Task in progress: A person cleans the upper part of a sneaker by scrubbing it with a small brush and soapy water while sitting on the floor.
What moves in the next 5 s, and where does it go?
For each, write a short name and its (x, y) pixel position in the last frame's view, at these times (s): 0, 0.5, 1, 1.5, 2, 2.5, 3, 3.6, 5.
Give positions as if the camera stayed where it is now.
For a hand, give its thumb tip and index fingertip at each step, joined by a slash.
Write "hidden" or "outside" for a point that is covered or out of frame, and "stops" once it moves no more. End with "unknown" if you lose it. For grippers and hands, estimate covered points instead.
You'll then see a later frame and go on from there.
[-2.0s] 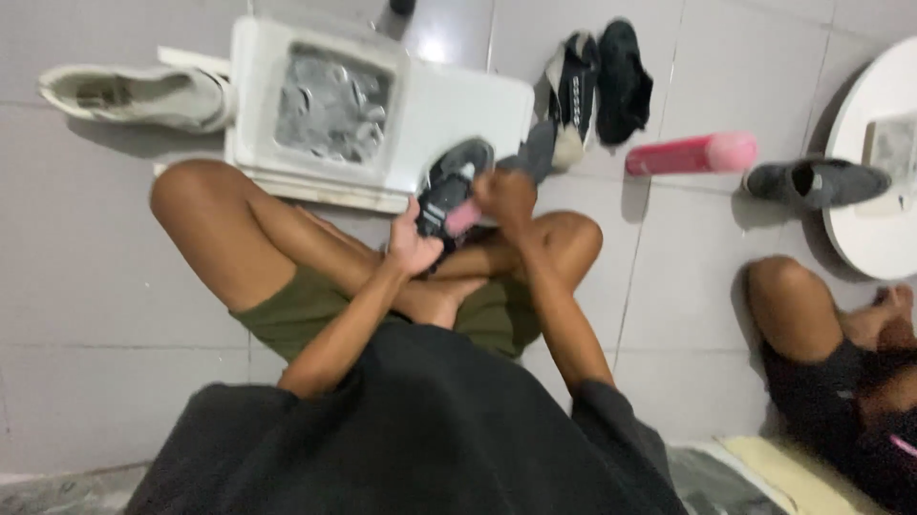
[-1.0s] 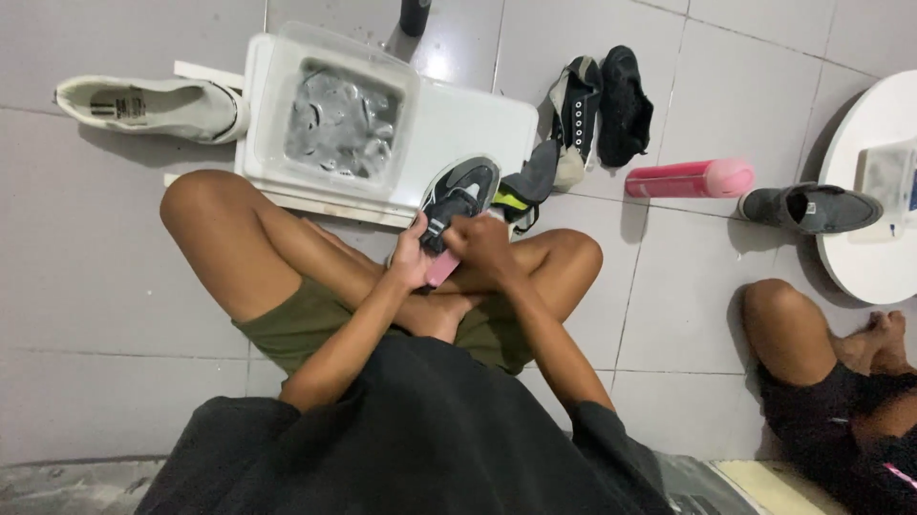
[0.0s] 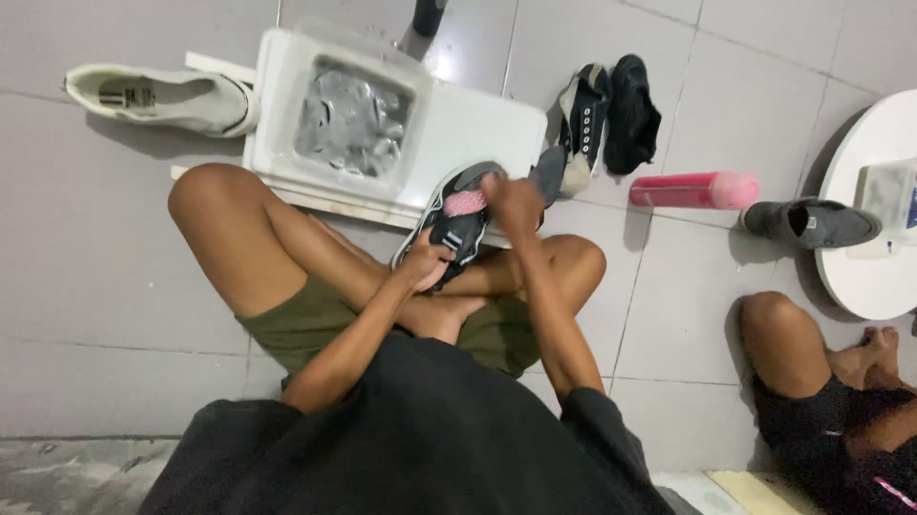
small pink scrubbing brush: (464, 203) (445, 223) (494, 190) (320, 121) (366, 139) (445, 196) (456, 216) (476, 204) (467, 243)
left hand: (459, 261)/(464, 224) (459, 260)/(467, 221) (457, 247)/(457, 217) (453, 216)/(448, 219) (451, 217)/(445, 213) (450, 249)/(453, 221) (454, 253)/(458, 219) (460, 255)/(461, 215) (454, 257)/(457, 227)
right hand: (477, 180)/(485, 206) (464, 193)/(476, 216) (508, 167)/(518, 188) (351, 120)/(337, 105) (394, 137)/(391, 122) (459, 183)/(467, 182) (468, 213)/(472, 221) (489, 202)/(487, 207) (484, 226)/(489, 232)

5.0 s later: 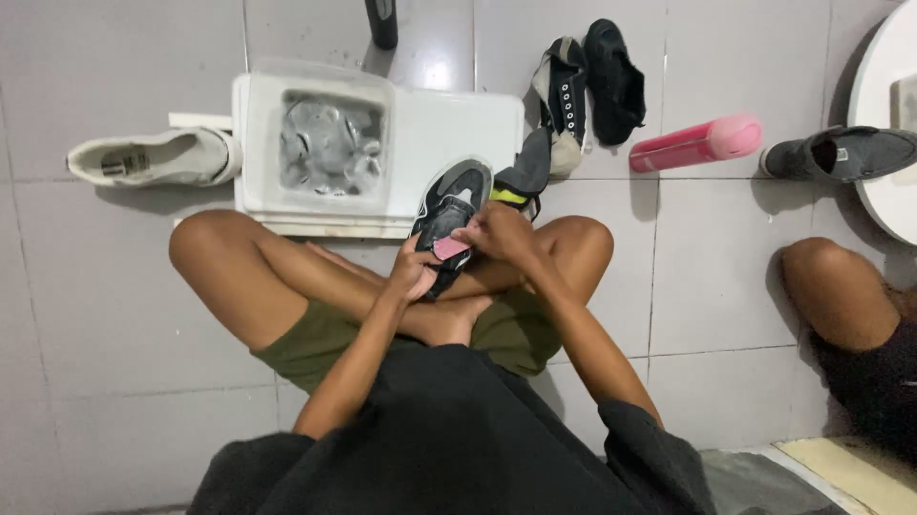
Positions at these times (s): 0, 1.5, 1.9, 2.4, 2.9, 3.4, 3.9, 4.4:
small pink scrubbing brush: (451, 246) (439, 224) (426, 243) (456, 200) (440, 245) (486, 171) (456, 180) (439, 204)
right hand: (465, 226)/(473, 231) (445, 220)/(449, 226) (443, 225)/(450, 233) (462, 198)/(471, 212) (450, 223)/(458, 229) (497, 165)/(508, 180) (458, 174)/(476, 169) (447, 193)/(452, 190)

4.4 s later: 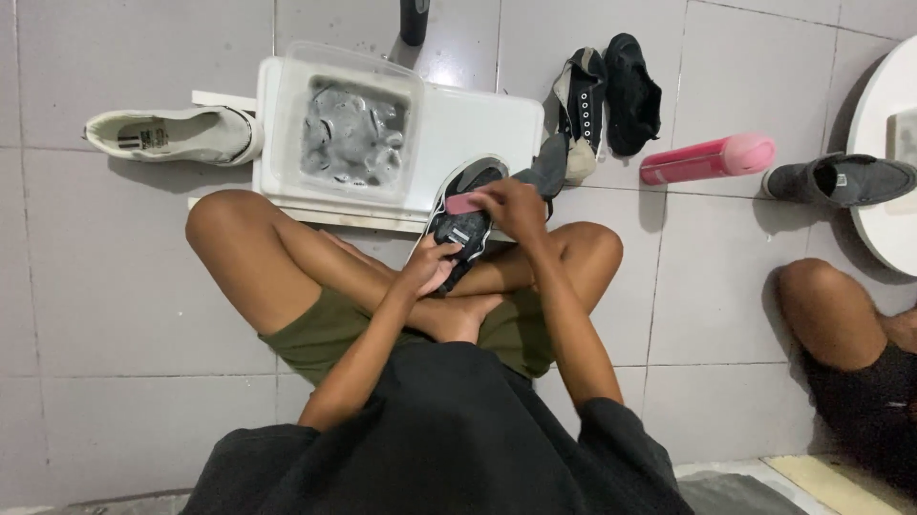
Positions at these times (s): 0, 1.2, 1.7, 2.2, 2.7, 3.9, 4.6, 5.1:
small pink scrubbing brush: (463, 203) (472, 240) (480, 224) (468, 265) (485, 226) (479, 243) (458, 256) (486, 226)
left hand: (466, 246)/(466, 227) (443, 223)/(465, 226) (442, 222)/(464, 224) (433, 222)/(460, 221) (437, 228)/(459, 225) (444, 226)/(466, 228) stops
right hand: (472, 193)/(477, 190) (481, 228)/(488, 223) (481, 198)/(500, 208) (468, 225)/(478, 229) (497, 197)/(504, 205) (493, 201)/(502, 218) (473, 213)/(482, 226) (503, 193)/(507, 212)

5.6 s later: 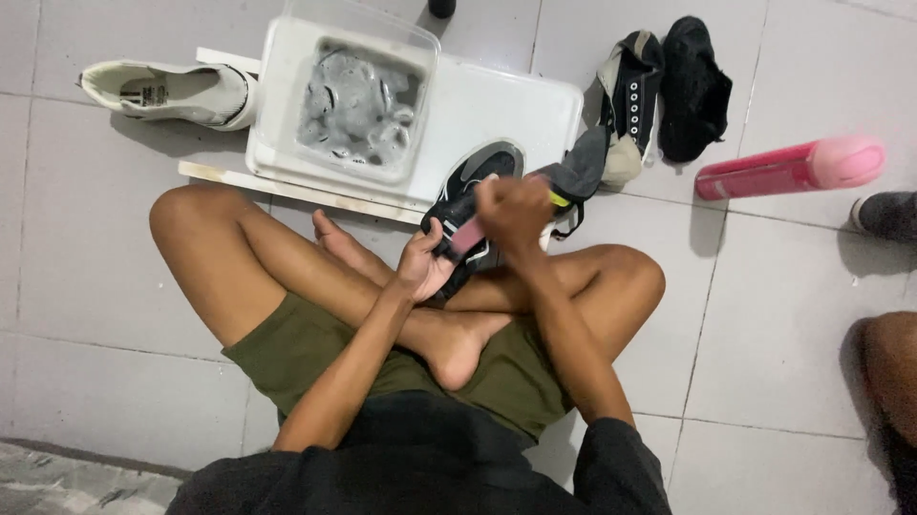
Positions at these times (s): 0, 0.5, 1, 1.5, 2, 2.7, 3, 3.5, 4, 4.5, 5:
black and grey sneaker with white trim: (463, 215) (465, 201) (463, 211) (468, 210) (449, 222) (444, 223) (456, 221) (461, 214) (459, 212) (461, 219) (468, 218)
small pink scrubbing brush: (467, 236) (438, 259) (481, 210) (504, 192) (382, 108) (371, 135) (431, 213) (465, 196) (458, 212) (446, 209) (485, 200)
left hand: (437, 217)/(459, 216) (435, 225)/(451, 231) (441, 210)/(462, 217) (442, 211)/(465, 214) (463, 231)/(462, 230) (441, 237)/(441, 229) (422, 206)/(450, 201) (425, 207)/(455, 205) (425, 209)/(456, 202) (426, 204)/(453, 202) (467, 250)/(463, 213)
right hand: (494, 182)/(498, 210) (464, 194)/(473, 221) (506, 163)/(512, 188) (534, 145)/(538, 178) (416, 105)/(396, 79) (394, 119)/(387, 117) (439, 193)/(458, 189) (466, 194)/(483, 206) (470, 184)/(487, 210) (473, 163)/(491, 185) (498, 169)/(509, 197)

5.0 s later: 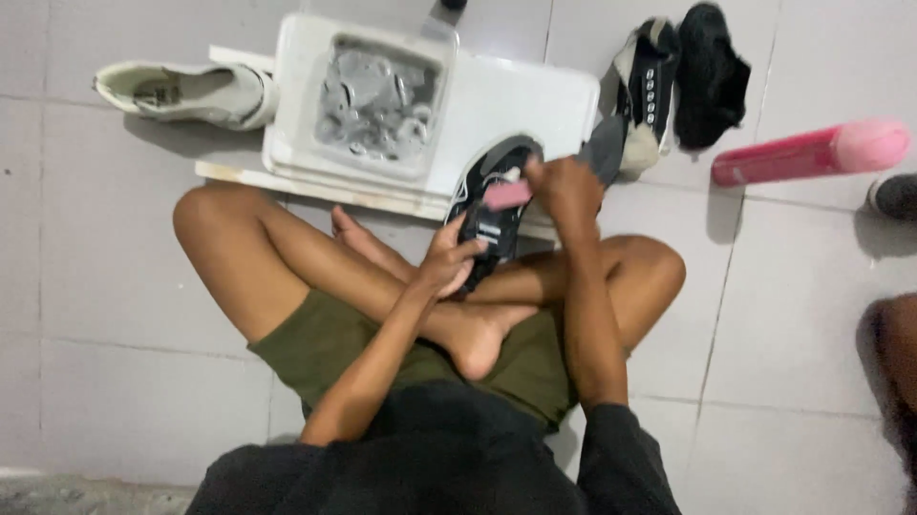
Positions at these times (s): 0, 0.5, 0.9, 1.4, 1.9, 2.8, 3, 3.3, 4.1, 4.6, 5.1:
small pink scrubbing brush: (507, 193) (470, 230) (479, 217) (490, 204) (519, 176) (499, 203) (470, 231) (473, 231) (525, 192) (555, 179) (559, 181)
left hand: (491, 244)/(486, 207) (485, 255)/(479, 206) (492, 253)/(483, 200) (488, 254)/(480, 204) (492, 255)/(481, 202) (489, 260)/(484, 210) (489, 259)/(485, 209) (488, 259)/(484, 209) (491, 259)/(487, 204) (496, 223)/(495, 205) (479, 183)/(492, 211)
right hand: (520, 162)/(531, 190) (490, 181)/(507, 207) (496, 171)/(516, 192) (509, 169)/(524, 190) (540, 152)/(550, 170) (517, 162)/(535, 183) (494, 190)/(517, 208) (499, 192)/(515, 222) (552, 178)/(556, 200) (591, 170)/(573, 203) (601, 162)/(581, 203)

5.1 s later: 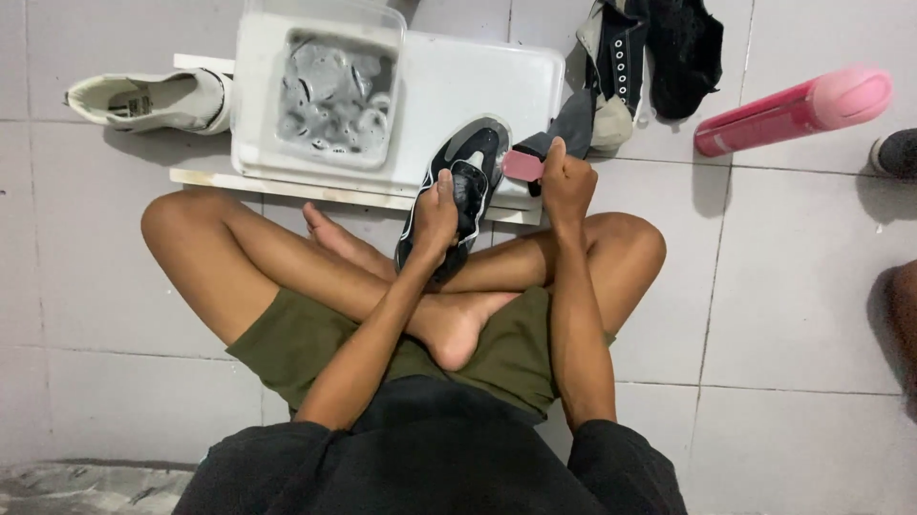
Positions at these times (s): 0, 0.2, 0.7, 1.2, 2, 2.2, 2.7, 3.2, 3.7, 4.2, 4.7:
black and grey sneaker with white trim: (457, 197) (458, 195) (458, 195) (458, 196) (458, 197) (459, 200) (445, 198) (441, 210) (429, 218) (427, 202) (404, 193)
small pink scrubbing brush: (521, 166) (521, 165) (515, 168) (513, 169) (513, 168) (513, 169) (512, 170) (511, 175) (512, 195) (463, 192) (459, 213)
left hand: (438, 175)/(457, 202) (459, 169)/(467, 209) (458, 178)/(463, 195) (458, 177)/(468, 202) (462, 177)/(467, 208) (462, 177)/(465, 210) (434, 222)/(439, 235) (392, 228)/(403, 238) (405, 189)/(395, 242) (424, 195)/(414, 191) (387, 230)/(377, 262)
right hand: (562, 143)/(546, 188) (560, 143)/(545, 187) (554, 143)/(544, 188) (552, 143)/(544, 189) (551, 144)/(543, 190) (552, 144)/(545, 190) (550, 143)/(544, 192) (547, 146)/(545, 195) (545, 164)/(536, 206) (436, 213)/(459, 208) (456, 224)/(462, 220)

